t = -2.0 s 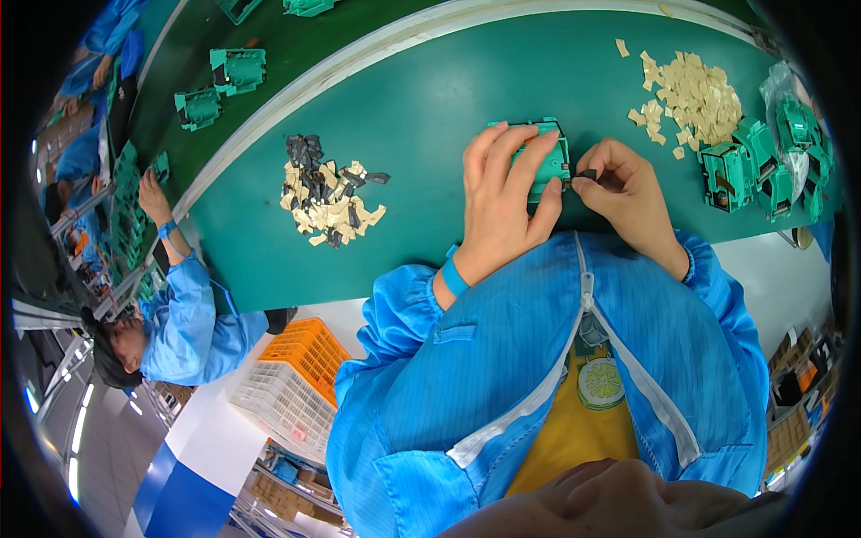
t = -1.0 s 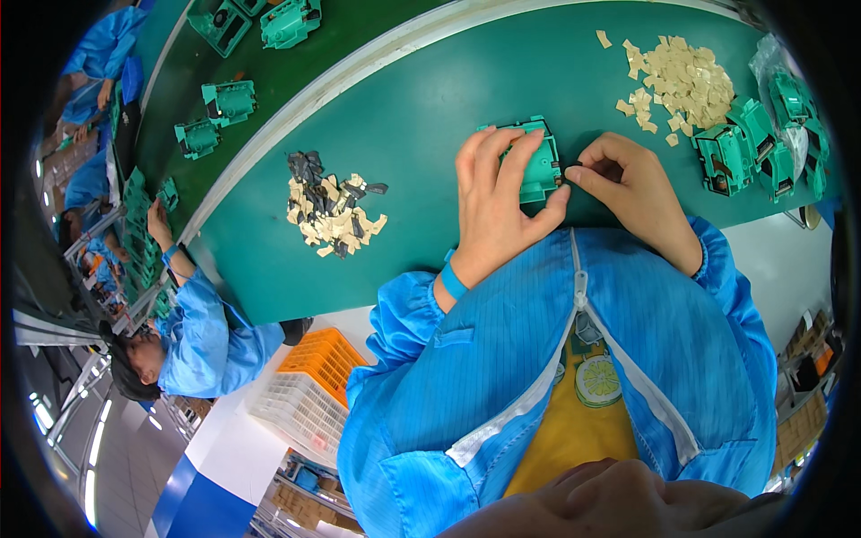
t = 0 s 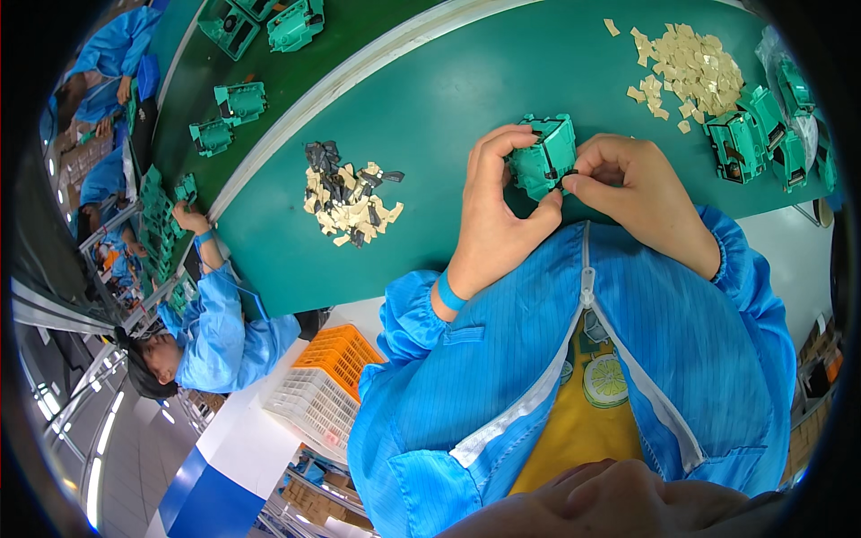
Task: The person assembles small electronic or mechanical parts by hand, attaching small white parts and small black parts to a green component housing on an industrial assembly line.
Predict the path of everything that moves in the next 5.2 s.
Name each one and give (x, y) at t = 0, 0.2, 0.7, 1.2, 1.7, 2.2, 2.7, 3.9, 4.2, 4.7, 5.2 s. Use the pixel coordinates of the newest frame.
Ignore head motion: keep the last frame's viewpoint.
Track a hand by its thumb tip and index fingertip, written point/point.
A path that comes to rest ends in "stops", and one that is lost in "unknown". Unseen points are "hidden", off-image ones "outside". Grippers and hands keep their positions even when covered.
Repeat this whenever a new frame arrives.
green plastic housing: (542, 156) (543, 155) (555, 163) outside outside stops
small black adhesive piece: hidden hidden hidden hidden (412, 170) (554, 149) (584, 138) (654, 106) (642, 110) (626, 91) (606, 71)
left hand: (545, 192)/(531, 137) (545, 193)/(531, 137) (548, 190)/(533, 129) (440, 152)/(416, 137) (407, 175)/(396, 172) (528, 158)/(524, 148) (571, 145)/(577, 134) (646, 117)/(644, 106) (635, 126)/(632, 118) (590, 86)/(594, 76) (588, 84)/(600, 66)
right hand: (571, 183)/(577, 182) (570, 182)/(577, 181) (572, 155)/(580, 135) outside (499, 89)/(496, 78) (571, 152)/(566, 159) (598, 145)/(593, 139) (667, 116)/(669, 105) (657, 124)/(660, 116) (687, 44)/(693, 51) (614, 51)/(626, 81)

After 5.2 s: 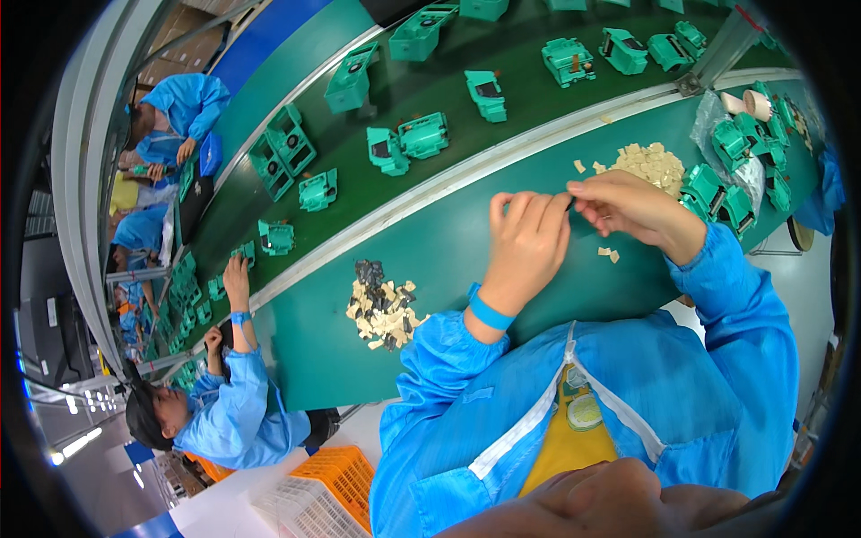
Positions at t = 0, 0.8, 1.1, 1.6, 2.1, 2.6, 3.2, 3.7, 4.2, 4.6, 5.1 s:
green plastic housing: (568, 61) (568, 61) (553, 55) (522, 236) (539, 234) (532, 241) (533, 240) (536, 238) stops
small black adhesive piece: (570, 203) (556, 204) (558, 14) (492, 206) (583, 225) (573, 250) stops
left hand: (560, 215)/(565, 200) (545, 222)/(542, 193) (557, 252)/(552, 216) (505, 264)/(490, 232) (547, 273)/(542, 213) (559, 278)/(520, 222) (548, 274)/(523, 227) (551, 269)/(523, 224) stops
right hand: (574, 187)/(585, 207) (561, 182)/(571, 197) (546, 63)/(557, 24) (569, 224)/(505, 191) (577, 236)/(590, 239) (569, 260)/(580, 258) stops

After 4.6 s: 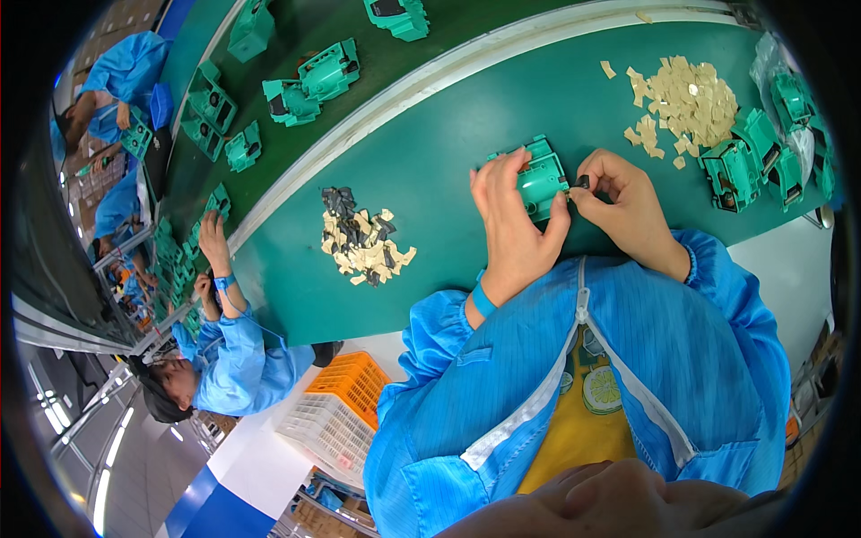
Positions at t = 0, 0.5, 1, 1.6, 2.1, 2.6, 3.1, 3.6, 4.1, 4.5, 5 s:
green plastic housing: (540, 179) (543, 177) (546, 175) (558, 179) (553, 189) (555, 182) (567, 183) outside outside stops
small black adhesive piece: (583, 182) (584, 180) (574, 183) (576, 184) (567, 201) (567, 200) (568, 198) hidden hidden hidden hidden
small black adhesive piece: hidden hidden hidden hidden hidden hidden hidden hidden hidden (400, 193) (475, 184)
left hand: (553, 199)/(521, 150) (554, 198)/(522, 150) (555, 194)/(522, 147) (567, 212)/(530, 151) (552, 217)/(531, 163) (551, 214)/(531, 160) (554, 205)/(534, 149) outside (455, 204)/(449, 201) (404, 199)/(399, 204) (465, 199)/(465, 187)
right hand: (574, 194)/(587, 191) (575, 192)/(589, 187) (594, 169)/(611, 155) (578, 192)/(586, 197) (573, 208)/(583, 209) (572, 205)/(586, 205) (572, 183)/(588, 161) (633, 143)/(629, 140) (608, 149)/(609, 145) (599, 168)/(598, 163) (573, 184)/(569, 183)

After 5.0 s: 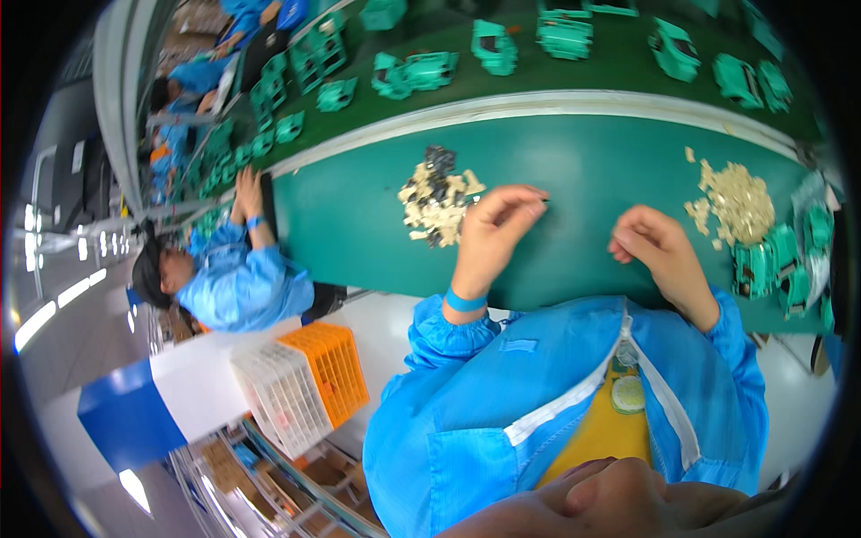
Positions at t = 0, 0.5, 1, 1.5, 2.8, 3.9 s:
small black adhesive piece: (545, 200) (624, 220) (636, 220) (631, 219) (679, 211) (668, 220)
left hand: (532, 208)/(536, 199) (610, 233)/(613, 204) (622, 224)/(625, 214) (621, 227)/(627, 218) (668, 217)/(670, 210) (655, 226)/(659, 223)
right hand: (621, 231)/(618, 230) (641, 219)/(632, 222) (638, 229)/(636, 224) (641, 233)/(640, 228) (686, 222)/(688, 213) (677, 230)/(679, 223)

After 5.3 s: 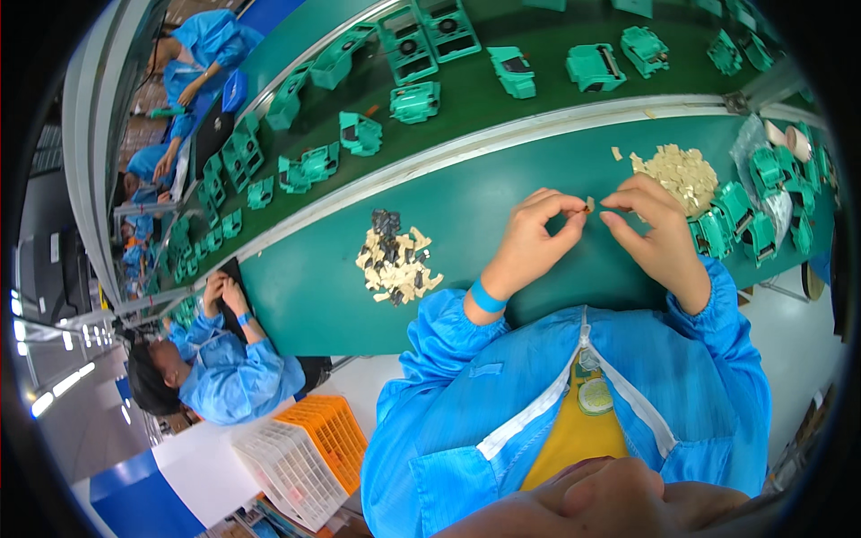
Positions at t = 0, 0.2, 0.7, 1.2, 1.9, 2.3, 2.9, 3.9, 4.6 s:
green plastic housing: (595, 67) (595, 67) (595, 67) (595, 67) (592, 69) (573, 215) (592, 192) (576, 215) (577, 216)
small black adhesive piece: (585, 208) (593, 212) (597, 215) (602, 143) (598, 58) (528, 154) hidden (606, 236) (604, 235)
cream backing paper: (591, 203) (595, 210) (612, 196) hidden hidden hidden hidden hidden hidden
left hand: (580, 220)/(583, 211) (584, 222)/(585, 213) (583, 225)/(587, 217) (571, 193)/(574, 186) (567, 204)/(568, 196) (527, 230)/(525, 225) (576, 243)/(566, 194) (578, 249)/(582, 206) (580, 247)/(581, 207)
right hand: (610, 219)/(614, 208) (607, 224)/(608, 212) (627, 200)/(630, 193) (643, 160)/(655, 174) (594, 102)/(595, 87) (568, 182)/(547, 144) (621, 196)/(623, 199) (599, 241)/(610, 241) (598, 241)/(609, 242)

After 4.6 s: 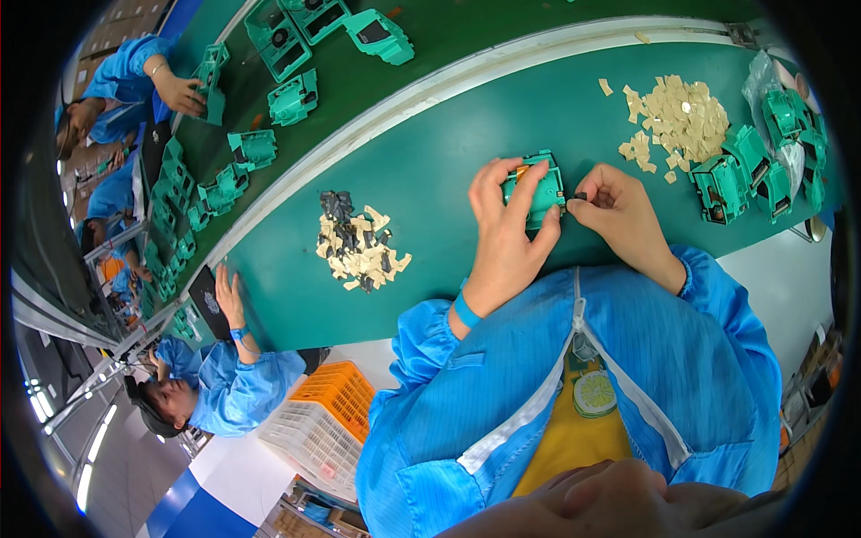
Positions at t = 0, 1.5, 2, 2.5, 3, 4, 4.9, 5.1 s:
green plastic housing: (538, 191) (547, 201) (543, 198) (455, 56) (433, 9) stops
small black adhesive piece: (580, 196) (563, 222) (556, 217) hidden hidden hidden hidden hidden
small black adhesive piece: hidden hidden hidden hidden hidden (557, 158) (649, 136) (631, 136)
left hand: (550, 214)/(545, 167) (543, 234)/(530, 178) (542, 232)/(531, 178) (488, 173)/(447, 137) (395, 196)/(381, 193) (555, 173)/(552, 165) (632, 146)/(634, 132) (625, 153)/(622, 145)
right hand: (572, 204)/(586, 204) (568, 224)/(575, 221) (564, 220)/(574, 215) (471, 43)/(483, 17) (509, 100)/(504, 77) (566, 171)/(561, 166) (664, 139)/(659, 124) (652, 144)/(650, 136)

